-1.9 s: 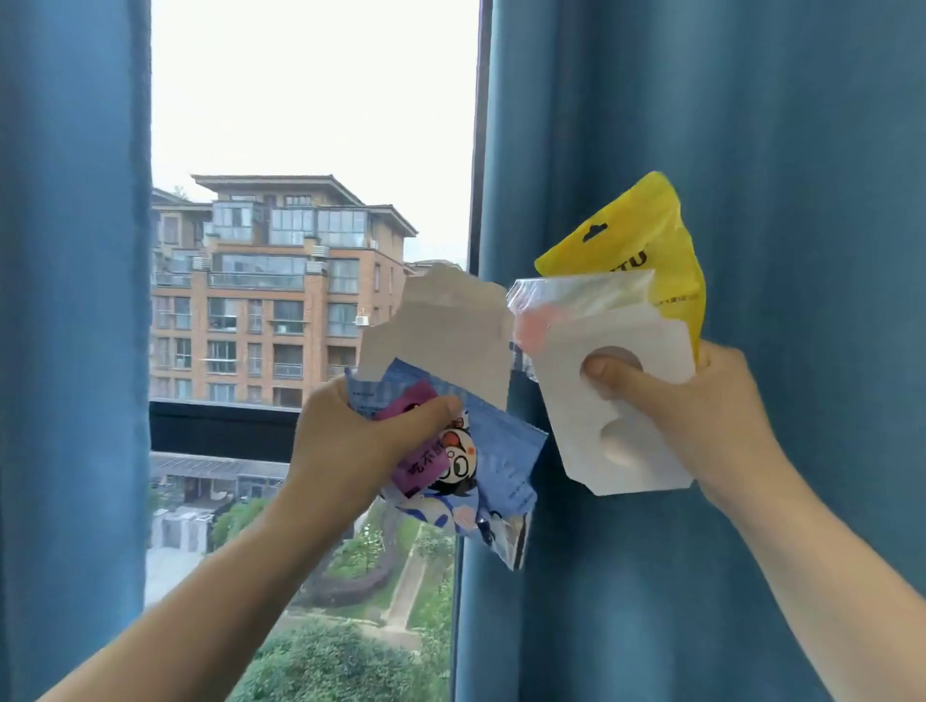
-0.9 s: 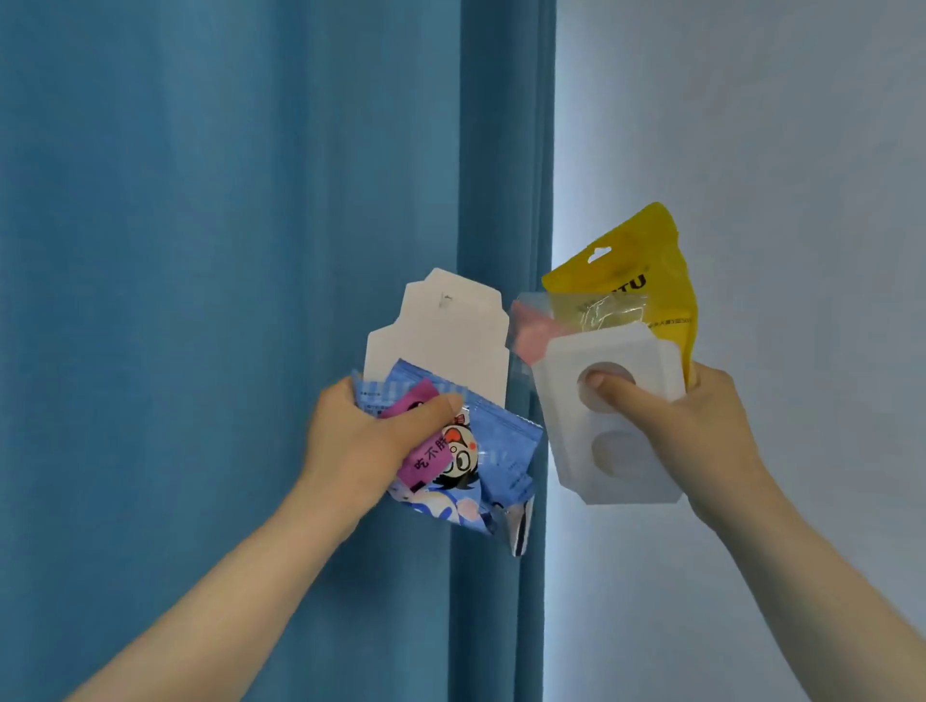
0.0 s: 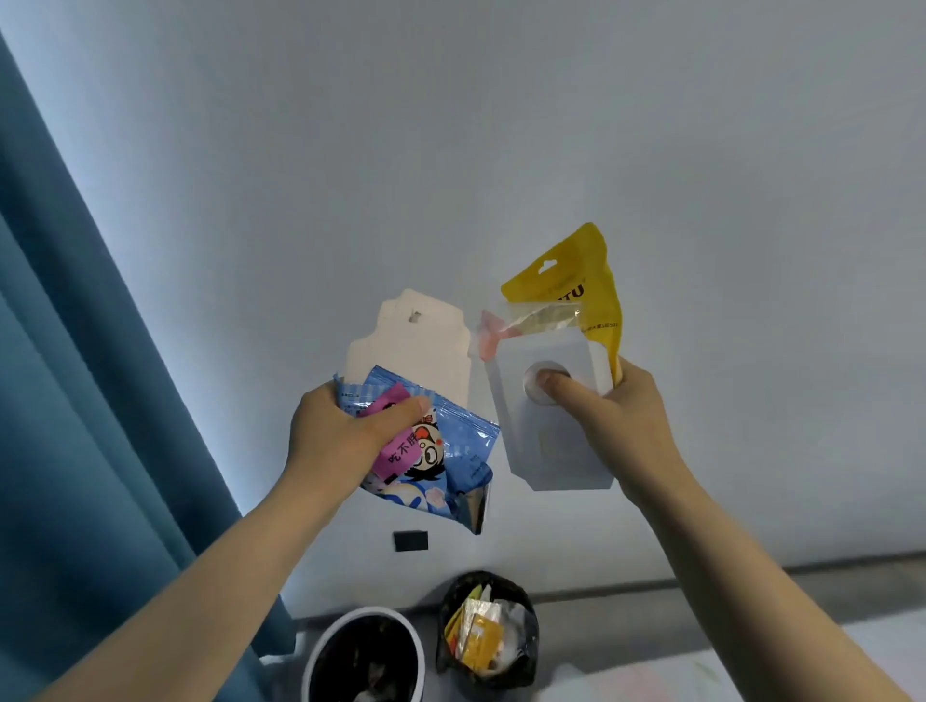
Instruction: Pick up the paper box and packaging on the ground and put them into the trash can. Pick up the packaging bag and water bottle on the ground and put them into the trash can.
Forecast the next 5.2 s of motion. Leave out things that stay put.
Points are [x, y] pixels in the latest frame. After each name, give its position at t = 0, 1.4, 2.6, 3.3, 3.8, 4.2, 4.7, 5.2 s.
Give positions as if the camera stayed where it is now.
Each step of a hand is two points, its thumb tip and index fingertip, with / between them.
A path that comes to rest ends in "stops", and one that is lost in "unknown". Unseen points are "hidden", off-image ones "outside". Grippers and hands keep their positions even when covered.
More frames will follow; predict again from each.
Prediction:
blue snack bag with white cardboard: [420, 412] [454, 587] [478, 636] [484, 636] [475, 616] stops
white paper tray with yellow packet: [557, 369] [506, 539] [497, 608] [497, 602] [490, 578] stops
left hand: [427, 393]/[403, 394] [456, 574]/[444, 580] [480, 629]/[463, 616] [485, 635]/[468, 595] [477, 612]/[472, 599] [454, 557]/[455, 553] [405, 465]/[404, 453] [324, 433]/[307, 412]
right hand: [544, 372]/[549, 370] [521, 577]/[530, 580] [513, 630]/[518, 631] [508, 636]/[514, 618] [513, 622]/[512, 613] [498, 557]/[496, 549] [448, 452]/[442, 434] [358, 407]/[333, 392]

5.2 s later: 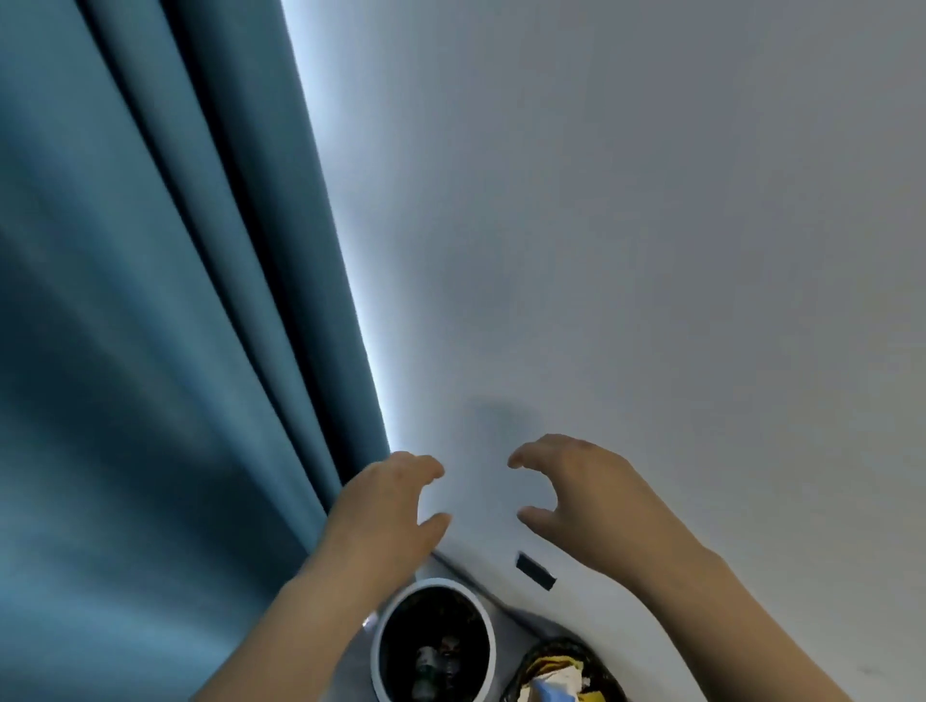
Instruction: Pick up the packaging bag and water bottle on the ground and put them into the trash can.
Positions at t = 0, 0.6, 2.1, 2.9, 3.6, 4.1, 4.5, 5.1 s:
left hand: [454, 498]/[451, 449] outside unknown
right hand: [513, 492]/[493, 443] outside unknown

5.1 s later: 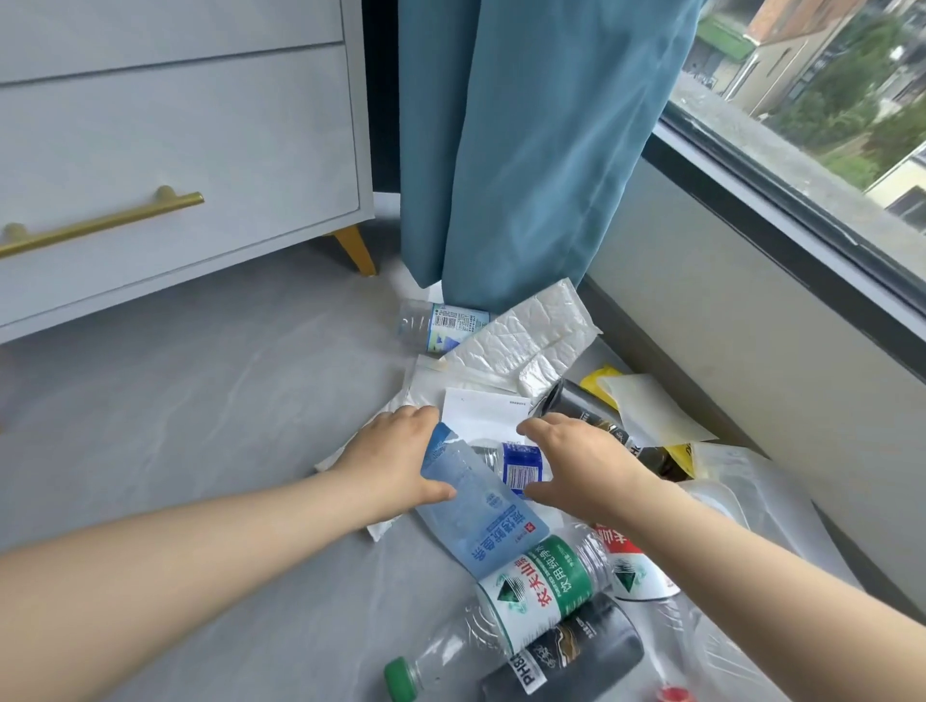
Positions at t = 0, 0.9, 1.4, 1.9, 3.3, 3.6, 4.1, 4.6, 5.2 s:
light blue pouch with white mailer bag: [466, 456] [466, 425] [472, 428] [472, 440] [436, 408] [444, 369] [549, 228] hidden hidden
small water bottle with dark blue label: [521, 468] [572, 428] [569, 431] [569, 430] [571, 433] [603, 397] [805, 173] hidden hidden
left hand: [461, 484]/[436, 421] [449, 420]/[425, 402] [479, 427]/[415, 359] [484, 441]/[435, 384] [438, 401]/[401, 340] [445, 362]/[404, 300] [571, 195]/[527, 142] unknown
right hand: [521, 480]/[519, 429] [566, 459]/[588, 425] [565, 461]/[586, 425] [564, 457]/[588, 425] [571, 471]/[601, 433] [600, 441]/[634, 397] [795, 213]/[852, 167] unknown

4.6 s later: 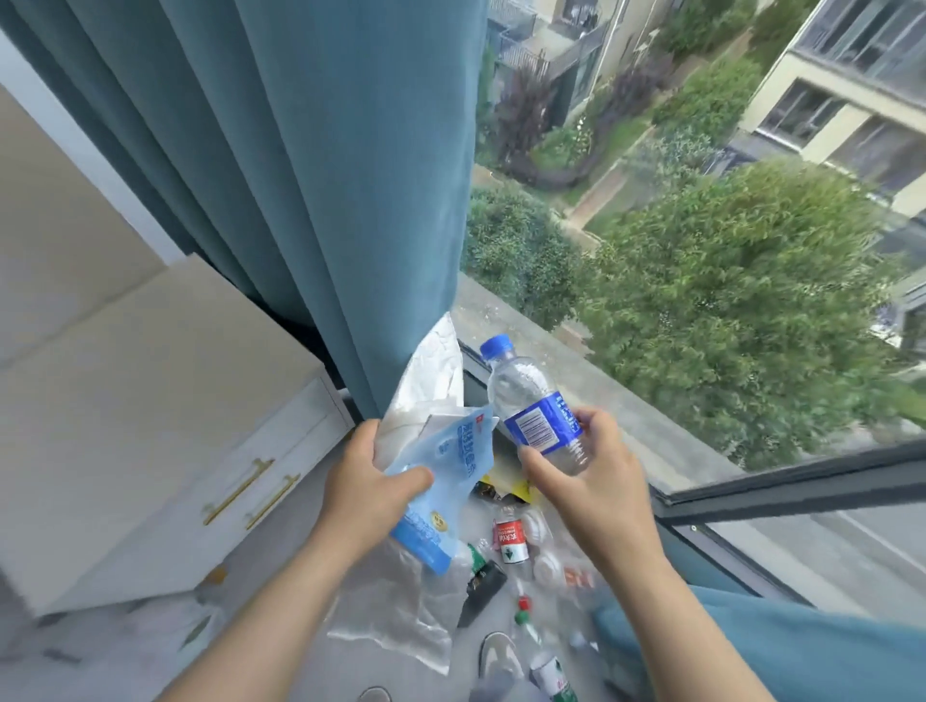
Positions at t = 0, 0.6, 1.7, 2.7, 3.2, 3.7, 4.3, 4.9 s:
light blue pouch with white mailer bag: [430, 478] hidden hidden hidden hidden hidden outside outside
small water bottle with dark blue label: [537, 412] hidden hidden hidden hidden hidden outside outside

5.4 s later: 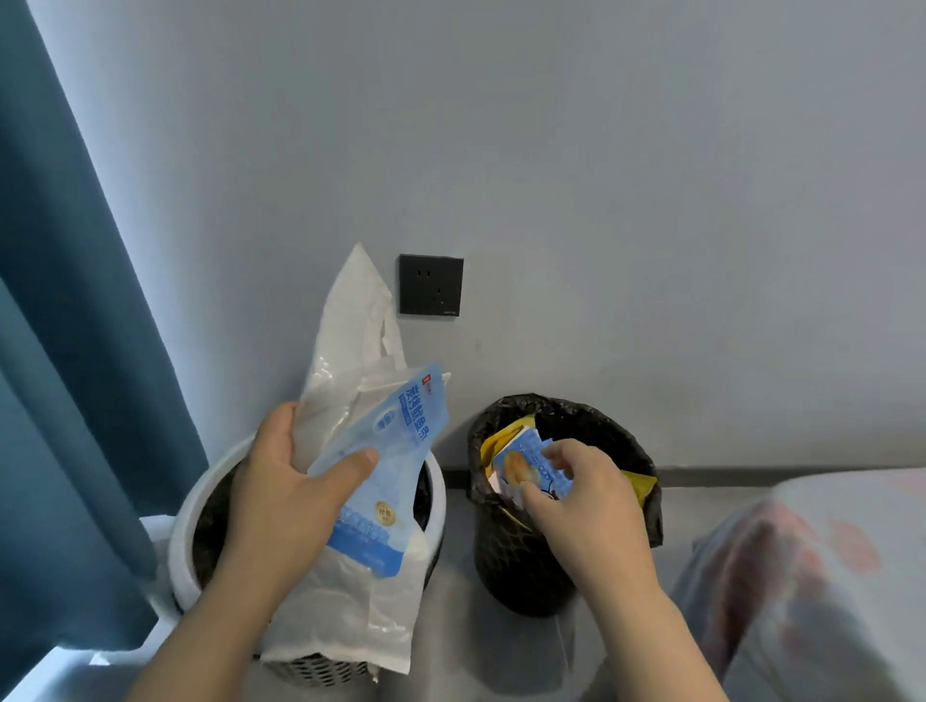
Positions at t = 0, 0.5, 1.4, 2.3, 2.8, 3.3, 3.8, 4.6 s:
light blue pouch with white mailer bag: [370, 463] [525, 425] [648, 392] [580, 445] [577, 457] [584, 457] [533, 479] [516, 479]
left hand: [373, 443]/[341, 420] [533, 408]/[514, 389] [506, 498]/[507, 460] [522, 529]/[522, 484] [516, 528]/[506, 512] [517, 509]/[517, 512] [513, 539]/[505, 537] [514, 534]/[505, 530]
right hand: [523, 473]/[538, 450] [601, 475]/[618, 454] [663, 396]/[682, 385] [587, 468]/[595, 458] [592, 484]/[609, 473] [594, 478]/[604, 467] [550, 523]/[567, 525] [530, 499]/[527, 510]

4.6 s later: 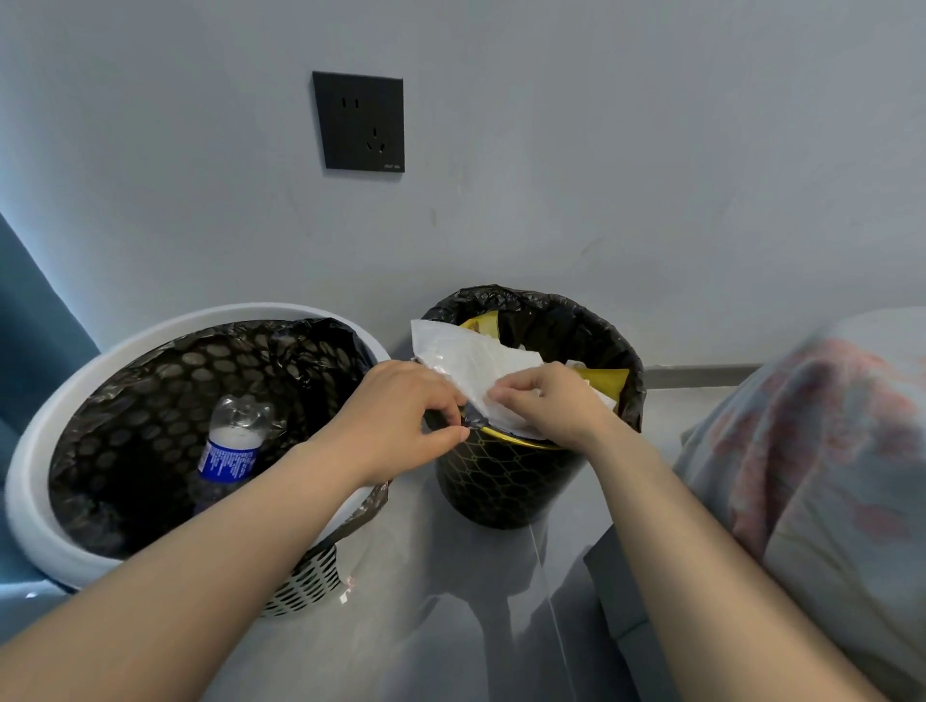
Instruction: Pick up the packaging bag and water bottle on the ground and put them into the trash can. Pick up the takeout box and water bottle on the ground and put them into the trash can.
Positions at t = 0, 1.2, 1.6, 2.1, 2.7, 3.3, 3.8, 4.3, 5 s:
light blue pouch with white mailer bag: [477, 371] [509, 378] [509, 378] [509, 378] hidden hidden hidden hidden hidden
left hand: [472, 427]/[463, 425] [447, 443]/[445, 431] [360, 290]/[379, 284] unknown
right hand: [494, 390]/[491, 404] [581, 454]/[575, 468] [532, 285]/[517, 276] unknown

